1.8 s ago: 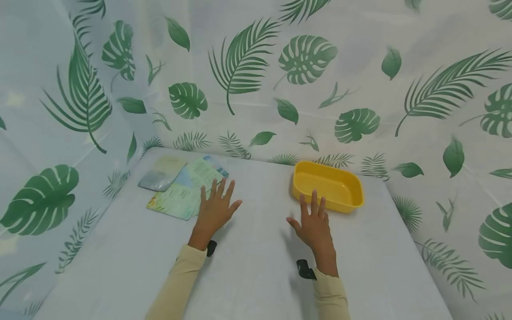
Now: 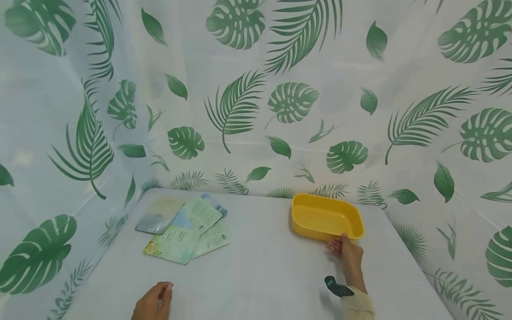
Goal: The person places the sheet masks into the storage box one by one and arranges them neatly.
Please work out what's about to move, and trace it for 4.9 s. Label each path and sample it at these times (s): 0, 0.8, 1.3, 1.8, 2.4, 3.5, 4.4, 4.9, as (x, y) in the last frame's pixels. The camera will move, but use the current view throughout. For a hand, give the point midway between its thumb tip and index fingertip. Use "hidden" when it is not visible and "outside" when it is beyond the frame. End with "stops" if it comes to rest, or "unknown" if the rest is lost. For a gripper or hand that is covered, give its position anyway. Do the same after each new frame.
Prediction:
yellow plastic storage box: (327, 218) (306, 224) (289, 232) stops
left hand: (181, 287) (184, 276) (191, 263) (168, 247) (164, 229) (157, 225) (161, 231) (159, 226)
right hand: (348, 235) (322, 241) (307, 251) (328, 256) (328, 239) stops

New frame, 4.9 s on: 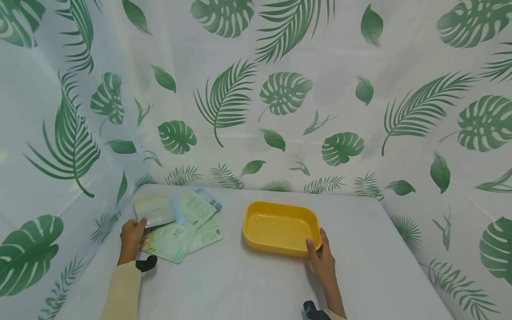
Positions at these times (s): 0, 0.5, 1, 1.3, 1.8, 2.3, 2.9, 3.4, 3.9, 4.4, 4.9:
silver and beige sheet mask packet: (154, 210) (148, 211) (171, 209) (199, 211) (240, 221) (253, 229) (260, 223) (269, 218) (274, 229) (277, 231) (278, 232)
left hand: (151, 223) (140, 222) (159, 217) (189, 210) (230, 207) (246, 210) (252, 214) (259, 204) (266, 210) (271, 216) (270, 220)

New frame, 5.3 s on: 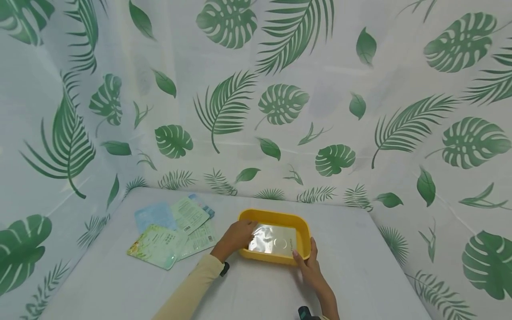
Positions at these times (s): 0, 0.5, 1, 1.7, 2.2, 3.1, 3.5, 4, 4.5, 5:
left hand: (264, 229) (267, 231) (267, 234) (263, 235) (265, 235) (268, 231) (266, 231) (249, 225) (203, 229) (172, 257)

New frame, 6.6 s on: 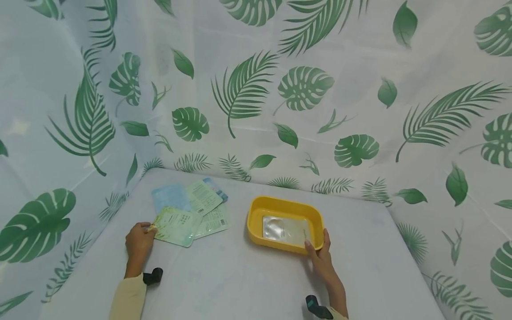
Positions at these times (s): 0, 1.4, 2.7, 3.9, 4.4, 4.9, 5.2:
green sheet mask packet with yellow floral edge: (176, 226) (196, 223) (262, 219) (284, 229) stops
left hand: (161, 227) (182, 219) (257, 213) (270, 230) (272, 232) (274, 232) (276, 232)

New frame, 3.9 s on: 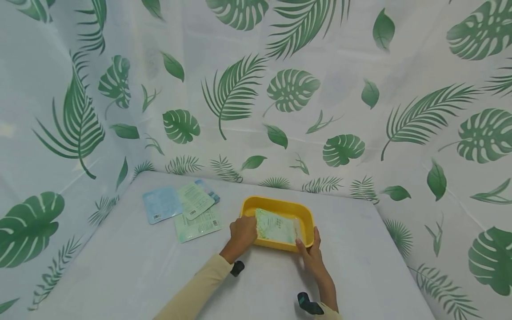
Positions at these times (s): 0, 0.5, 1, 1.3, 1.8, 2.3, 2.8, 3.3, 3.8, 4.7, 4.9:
left hand: (262, 229) (263, 231) (266, 231) (268, 231) (268, 230) (268, 227) (260, 226) (222, 218) (192, 221) (163, 213) (161, 213)

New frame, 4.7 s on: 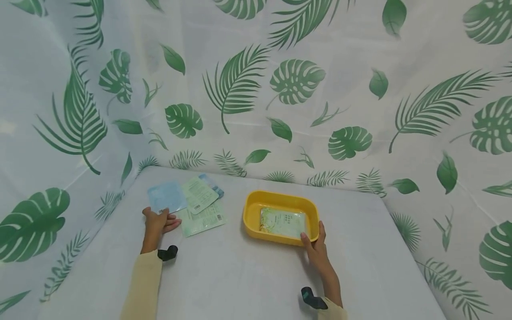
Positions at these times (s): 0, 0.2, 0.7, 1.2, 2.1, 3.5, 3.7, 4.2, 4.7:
light blue sheet mask packet: (167, 197) (167, 197) (167, 197) (168, 197) (168, 198) (162, 197) (159, 198) (158, 200) (153, 202)
left hand: (168, 208) (166, 208) (167, 209) (174, 211) (167, 209) (159, 208) (156, 208) (160, 209) (152, 211)

